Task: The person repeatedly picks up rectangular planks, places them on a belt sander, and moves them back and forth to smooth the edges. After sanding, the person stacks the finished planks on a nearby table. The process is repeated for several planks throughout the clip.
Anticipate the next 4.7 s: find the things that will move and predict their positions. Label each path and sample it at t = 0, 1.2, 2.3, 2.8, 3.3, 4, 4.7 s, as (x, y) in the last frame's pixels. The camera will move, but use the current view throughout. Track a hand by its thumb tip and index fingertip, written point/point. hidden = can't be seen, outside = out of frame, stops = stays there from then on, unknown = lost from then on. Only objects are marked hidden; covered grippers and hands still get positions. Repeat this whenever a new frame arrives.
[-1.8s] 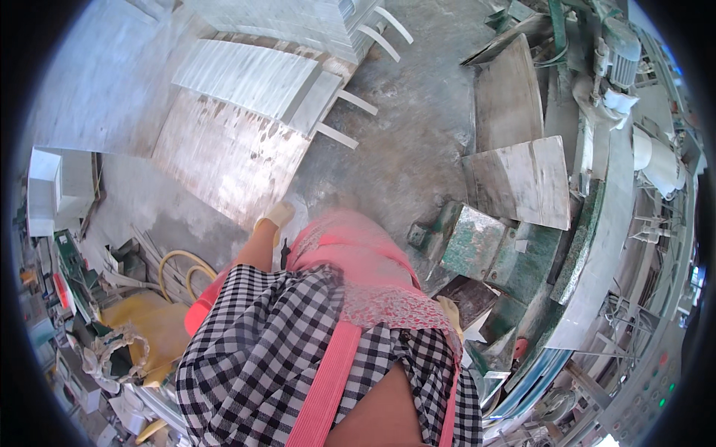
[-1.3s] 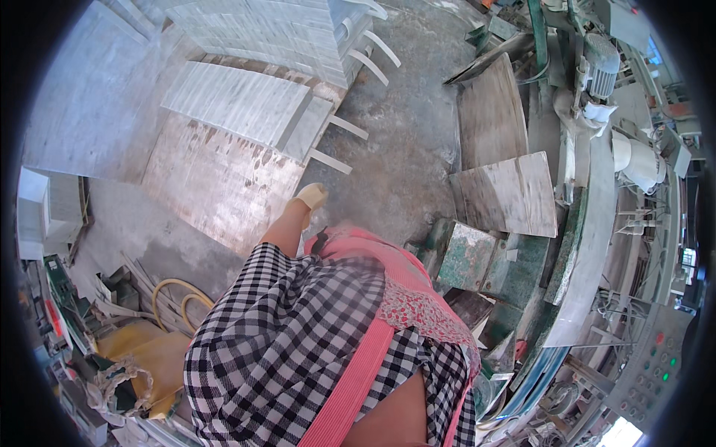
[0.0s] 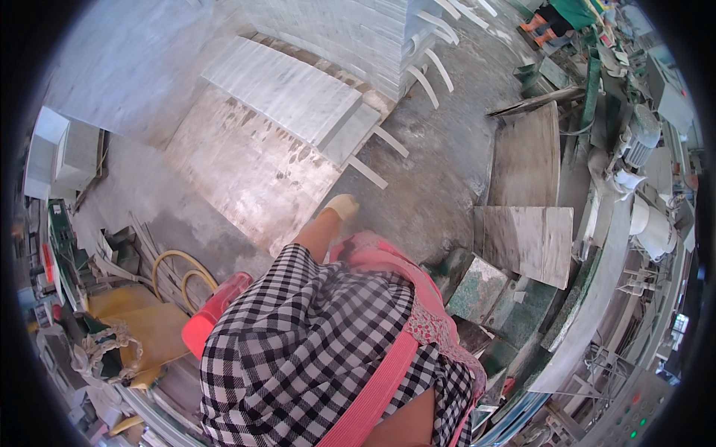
left hand: (357, 205)/(350, 207) (363, 187)/(357, 186) (416, 223)/(411, 225) (450, 231)/(445, 234) (439, 226)/(434, 229) (552, 335)/(567, 328) (545, 335)/(556, 325)
right hand: (448, 320)/(441, 322) (399, 342)/(399, 342) (406, 372)/(406, 368) (423, 373)/(424, 370) (501, 412)/(496, 406) (531, 387)/(533, 394) (549, 389)/(544, 388)

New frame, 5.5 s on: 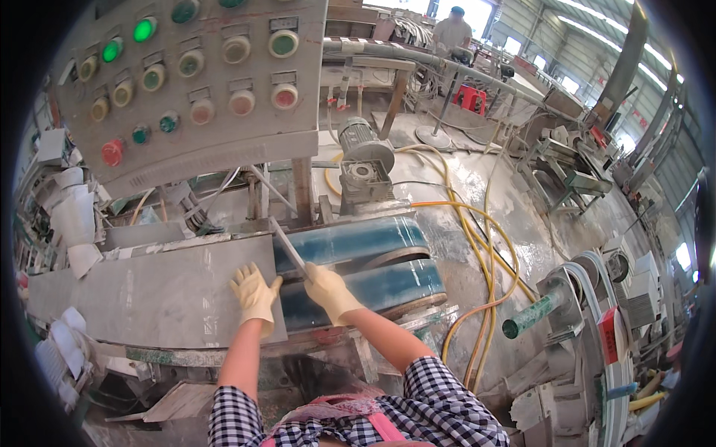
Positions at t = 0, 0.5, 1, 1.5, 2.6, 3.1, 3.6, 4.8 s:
stack of grey stone planks: (295, 255) (296, 254) (284, 257) (262, 256) (266, 255) stops
grey stone plank: (260, 286) (263, 290) (244, 284) hidden hidden hidden hidden hidden
left hand: (277, 281)/(249, 265) (285, 285)/(253, 259) (240, 269)/(236, 264) (255, 272)/(245, 261) (226, 274)/(220, 265) (251, 261)/(262, 261) (233, 290)/(204, 272) (237, 256)/(244, 256)
right hand: (307, 278)/(308, 274) (308, 282)/(311, 274) (300, 282)/(302, 276) (275, 284)/(280, 274) (286, 281)/(289, 275) (275, 279)/(289, 271) (285, 277)/(288, 266) (273, 275)/(288, 264)

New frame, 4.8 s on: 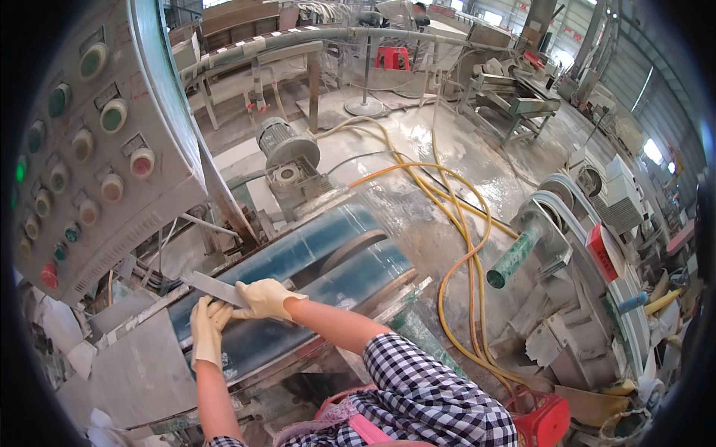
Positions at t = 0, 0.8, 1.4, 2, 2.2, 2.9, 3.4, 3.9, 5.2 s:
stack of grey stone planks: (222, 291) (222, 289) (226, 286) (226, 287) (225, 285) (226, 279) (234, 280) (240, 305) (263, 312)
grey stone plank: hidden (148, 368) (148, 368) (155, 363) (159, 362) (220, 318) hidden hidden hidden
left hand: (200, 302)/(208, 299) (169, 339)/(163, 341) (210, 303)/(219, 300) (176, 359)/(147, 351) (173, 359)/(147, 347) (211, 312)/(210, 307) (203, 276)/(202, 246) (232, 328)/(214, 308) (223, 345)/(208, 328)
right hand: (236, 311)/(247, 294) (242, 302)/(247, 284) (243, 308)/(248, 278) (247, 303)/(253, 279) (247, 303)/(252, 277) (240, 296)/(249, 269) (254, 295)/(251, 270) (264, 314)/(248, 292) (298, 296)/(291, 258)

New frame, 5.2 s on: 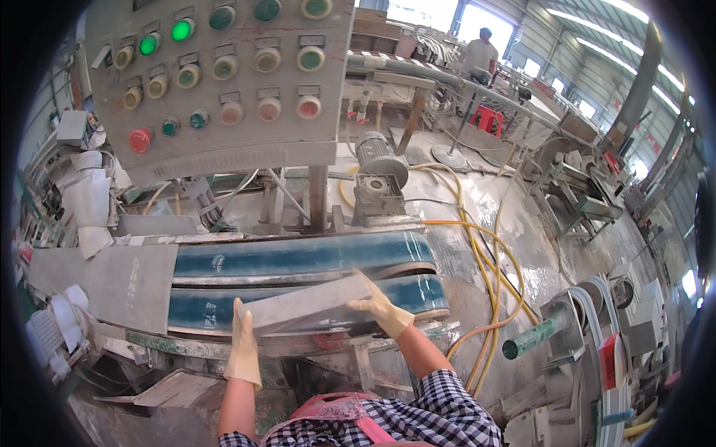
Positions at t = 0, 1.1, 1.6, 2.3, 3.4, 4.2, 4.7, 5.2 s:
stack of grey stone planks: (308, 306) (299, 307) outside outside outside outside stops
left hand: (254, 318)/(242, 295) (277, 336)/(262, 305) outside outside outside outside outside outside
right hand: (350, 307)/(355, 270) (359, 296)/(357, 274) (245, 414)/(232, 400) outside outside outside outside outside

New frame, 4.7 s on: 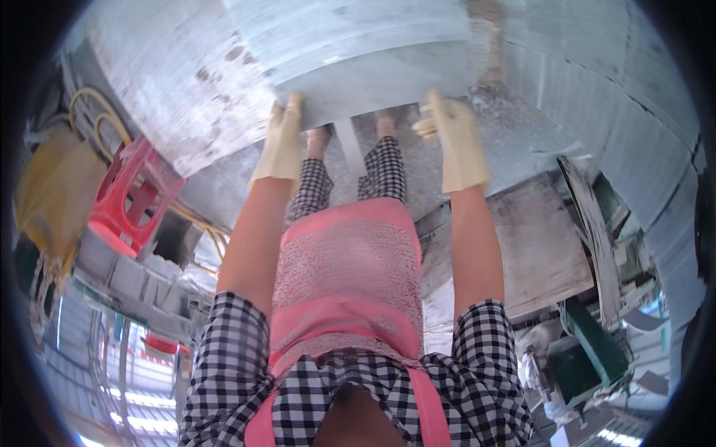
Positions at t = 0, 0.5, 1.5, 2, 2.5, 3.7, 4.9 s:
stack of grey stone planks: (369, 80) (371, 83) (393, 85) stops
left hand: (301, 91)/(286, 102) (291, 115)/(287, 95) (289, 112)/(279, 92) (239, 187)/(227, 173) (239, 232)/(233, 218) (237, 188)/(245, 174) (241, 197)/(245, 178)
right hand: (429, 93)/(424, 106) (432, 54)/(453, 30) (416, 244)/(413, 241) (396, 271)/(388, 267) (402, 286)/(395, 280) (377, 311)/(376, 301) (375, 315)/(372, 307)

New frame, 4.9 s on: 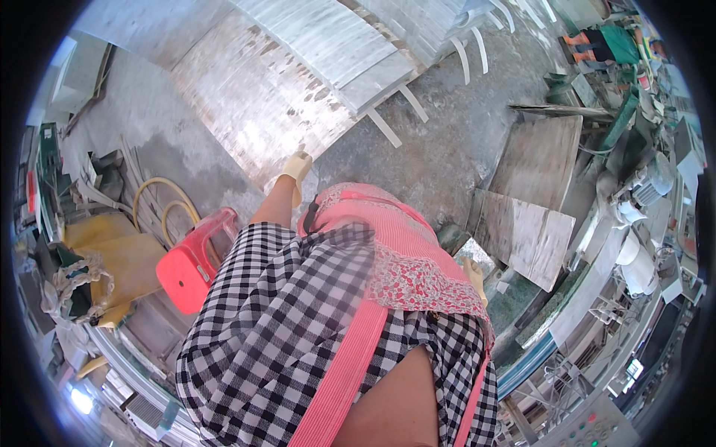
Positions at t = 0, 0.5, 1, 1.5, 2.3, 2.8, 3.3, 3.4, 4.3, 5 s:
left hand: (310, 157)/(309, 157) (307, 158)/(307, 158) (307, 160)/(306, 160) (306, 158)/(306, 159) (307, 157)/(307, 157) (303, 157)/(304, 159) (303, 155)/(304, 156) (303, 155)/(303, 158) (299, 155)/(300, 154) (333, 128)/(331, 132)
right hand: (465, 256)/(459, 258) (461, 256)/(455, 255) (457, 255)/(451, 255) (456, 251)/(451, 251) (453, 248)/(449, 249) (451, 246)/(446, 246) (449, 245)/(444, 246) (448, 245)/(444, 246) (440, 244)/(436, 242) (425, 302)/(415, 300)

